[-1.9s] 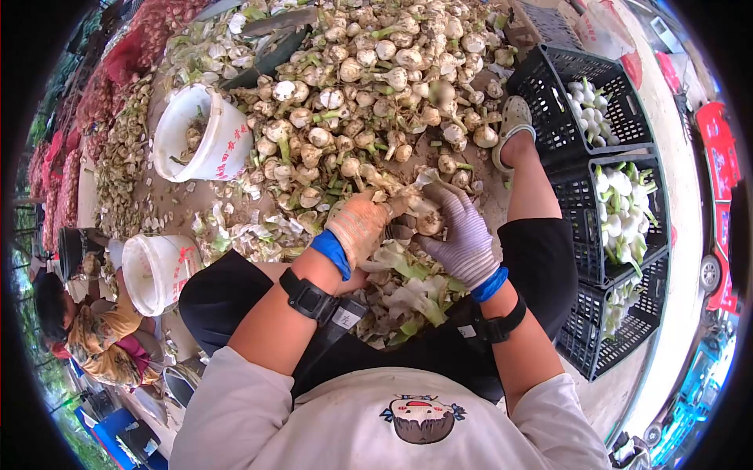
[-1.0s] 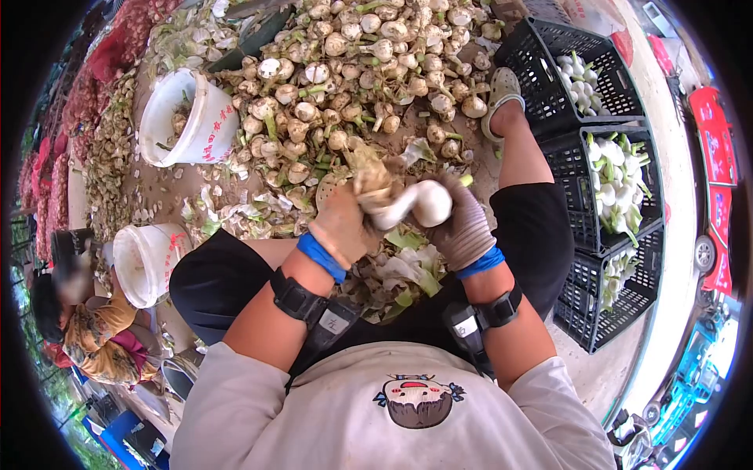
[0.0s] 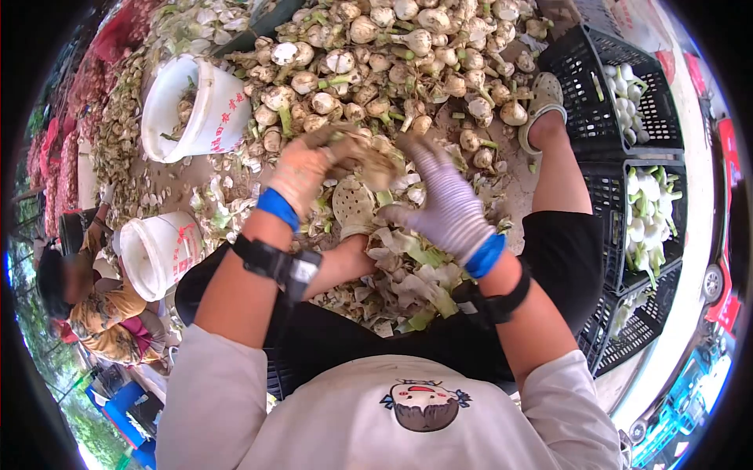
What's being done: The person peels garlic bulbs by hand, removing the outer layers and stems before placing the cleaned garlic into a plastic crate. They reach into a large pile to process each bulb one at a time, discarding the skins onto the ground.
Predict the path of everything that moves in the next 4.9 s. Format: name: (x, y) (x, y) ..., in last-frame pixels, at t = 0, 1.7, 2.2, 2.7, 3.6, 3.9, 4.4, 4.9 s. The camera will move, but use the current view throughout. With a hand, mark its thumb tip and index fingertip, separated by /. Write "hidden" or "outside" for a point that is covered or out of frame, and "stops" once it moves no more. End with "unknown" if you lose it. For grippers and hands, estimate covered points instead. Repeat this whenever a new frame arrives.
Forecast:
garlic bulb: (374, 162) (573, 172) hidden hidden hidden hidden hidden hidden
garlic bulb: hidden hidden hidden (410, 261) (464, 277) (450, 266) (441, 258) (461, 238)
left hand: (348, 145)/(346, 135) (397, 254)/(401, 237) (318, 171)/(304, 162) (402, 248)/(392, 214) (371, 223)/(373, 212) (398, 277)/(402, 254) (428, 251)/(429, 245) (417, 260)/(422, 244)
right hand: (404, 197)/(411, 146) (600, 182)/(581, 162) (488, 144)/(465, 140) (404, 266)/(413, 210) (498, 222)/(445, 239) (470, 212)/(451, 216) (450, 226)/(443, 211) (487, 201)/(456, 200)

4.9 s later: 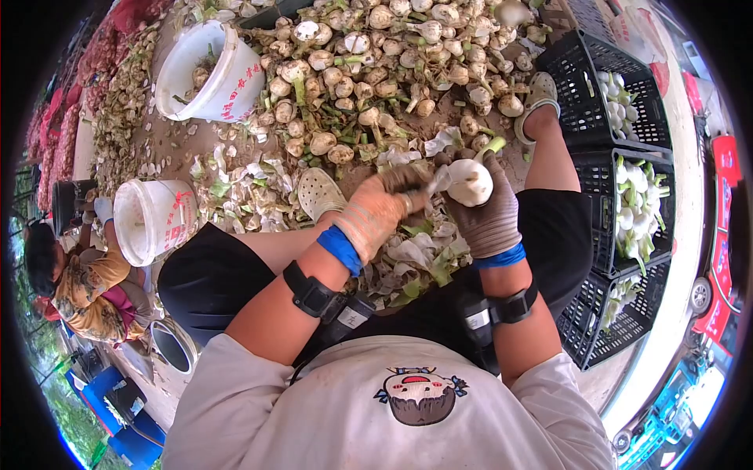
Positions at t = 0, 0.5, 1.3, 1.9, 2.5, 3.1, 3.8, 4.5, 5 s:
garlic bulb: (468, 182) (452, 172) (442, 181) (626, 84) hidden hidden hidden hidden hidden
garlic bulb: (340, 154) (340, 154) (340, 154) (410, 157) (425, 193) (431, 181) (433, 184) (426, 195) (426, 205)
left hand: (428, 199)/(431, 189) (440, 180)/(427, 154) (423, 198)/(421, 185) (400, 145)/(410, 145) (403, 195)/(411, 174) (400, 195)/(393, 167) (373, 180)/(377, 163) (389, 173)/(394, 130) (377, 208)/(391, 186)
right hand: (490, 153)/(462, 152) (472, 150)/(455, 151) (467, 158)/(447, 160) (406, 174)/(426, 133) (440, 201)/(425, 166) (464, 160)/(429, 179) (421, 201)/(436, 161) (419, 222)/(435, 166) (429, 227)/(421, 176)

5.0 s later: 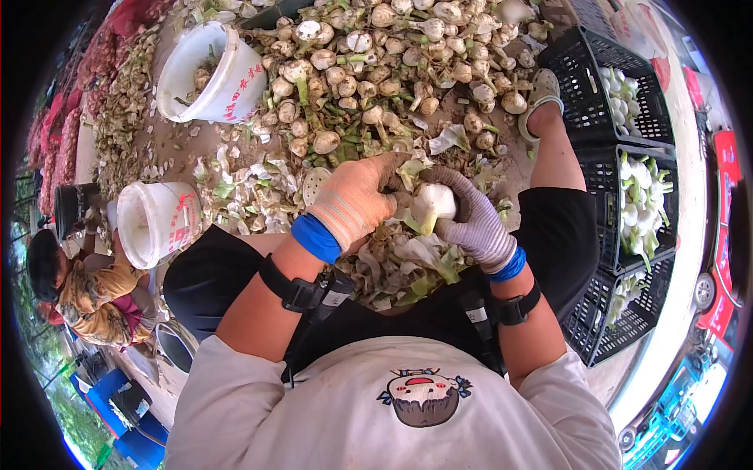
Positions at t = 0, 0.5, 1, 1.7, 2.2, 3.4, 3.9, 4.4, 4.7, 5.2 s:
garlic bulb: (433, 203) (429, 205) (444, 196) (441, 198) (439, 209) (434, 179) (436, 180) hidden hidden hidden
garlic bulb: (326, 142) (326, 142) (326, 142) (326, 142) (326, 142) (326, 142) (326, 142) (367, 143) (400, 145) (446, 204)
left hand: (384, 208)/(398, 185) (392, 193)/(393, 158) (401, 212)/(408, 182) (409, 201)/(408, 159) (409, 202)/(412, 172) (427, 195)/(412, 174) (413, 188)/(409, 172) (330, 150)/(333, 138) (392, 154)/(394, 129) (436, 190)/(421, 175)
right hand: (437, 226)/(428, 175) (438, 226)/(429, 173) (455, 198)/(454, 145) (442, 211)/(454, 143) (455, 208)/(454, 141) (436, 170)/(441, 165) (443, 170)/(442, 163) (564, 132)/(553, 109) (433, 139)/(432, 141) (428, 234)/(442, 173)

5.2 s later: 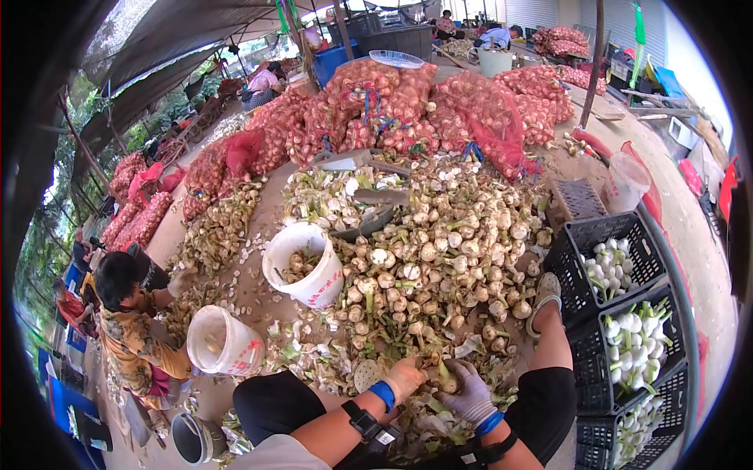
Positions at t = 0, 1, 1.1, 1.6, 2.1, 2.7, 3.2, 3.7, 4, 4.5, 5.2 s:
garlic bulb: (449, 380) (452, 365) (456, 364) (456, 373) (459, 358) (502, 311) (542, 283) hidden hidden hidden hidden
garlic bulb: hidden hidden hidden hidden hidden hidden (462, 368) (455, 380) (457, 381) (471, 375) (485, 388)
left hand: (443, 370)/(437, 363) (434, 372)/(433, 363) (436, 378)/(433, 366) (411, 354)/(414, 345) (428, 410)/(437, 402) (390, 351)/(380, 346) (464, 369)/(467, 358) (447, 375)/(444, 367) (448, 380)/(448, 367) (444, 389)/(452, 376) (449, 386)/(449, 369)
right hand: (436, 395)/(448, 361) (455, 373)/(466, 348) (453, 371)/(464, 351) (480, 349)/(448, 359) (474, 341)/(462, 342) (525, 292)/(514, 299) (560, 294)/(543, 292) (448, 391)/(461, 361) (447, 389)/(462, 360) (475, 375)/(471, 360) (501, 368)/(487, 368)

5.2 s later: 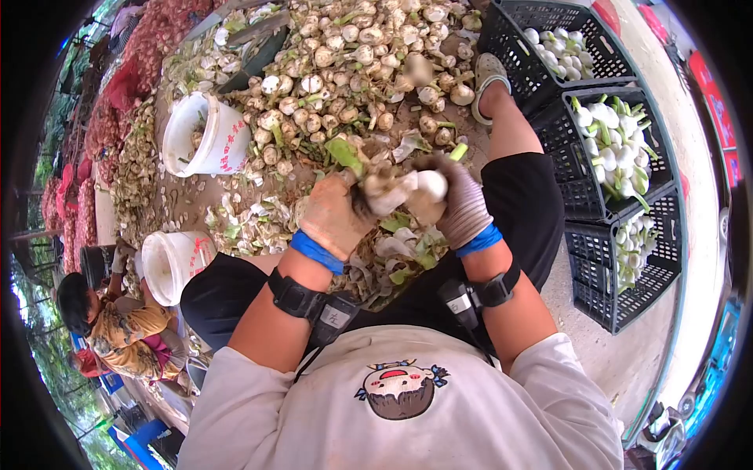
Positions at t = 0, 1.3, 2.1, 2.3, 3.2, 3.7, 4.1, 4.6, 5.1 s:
garlic bulb: hidden hidden hidden hidden hidden hidden (394, 133) (443, 181) (496, 181)
left hand: (376, 195)/(372, 173) (383, 305)/(375, 246) (309, 264)/(308, 215) (260, 268)/(259, 223) (287, 165)/(277, 149) (335, 171)/(329, 165) (397, 132)/(406, 123) (441, 162)/(427, 156) (465, 173)/(466, 154)
right hand: (440, 154)/(421, 158) (613, 227)/(621, 215) (578, 205)/(576, 188) (525, 222)/(521, 200) (469, 213)/(452, 176) (394, 172)/(397, 165) (421, 158)/(431, 113) (449, 200)/(457, 159) (528, 169)/(487, 168)

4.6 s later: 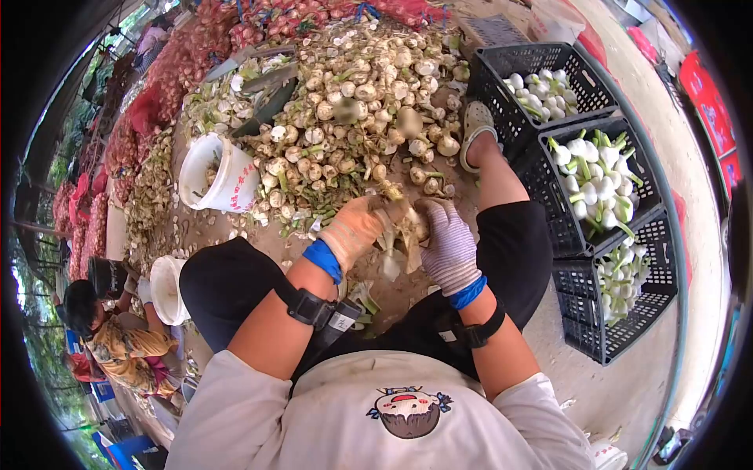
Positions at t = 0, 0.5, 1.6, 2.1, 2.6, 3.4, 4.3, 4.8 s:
garlic bulb: (411, 223) (453, 221) (445, 218) (509, 166) hidden hidden hidden hidden
garlic bulb: (432, 186) (432, 186) (432, 186) (432, 186) (438, 201) (419, 209) (434, 210) (576, 189)
garlic bulb: (418, 175) (418, 175) (418, 175) (418, 175) (418, 175) hidden hidden (403, 216)
left hand: (405, 206)/(398, 202) (425, 215)/(428, 199) (381, 279)/(392, 241) (442, 218)/(451, 201) (432, 193)/(439, 192) (401, 212)/(397, 196) (381, 191)/(394, 189) (408, 223)/(409, 217)
right hand: (417, 240)/(422, 204) (481, 208)/(445, 210) (463, 195)/(449, 192) (505, 150)/(511, 157) (439, 192)/(453, 176) (408, 203)/(407, 194) (441, 187)/(431, 188) (440, 173)/(442, 173)

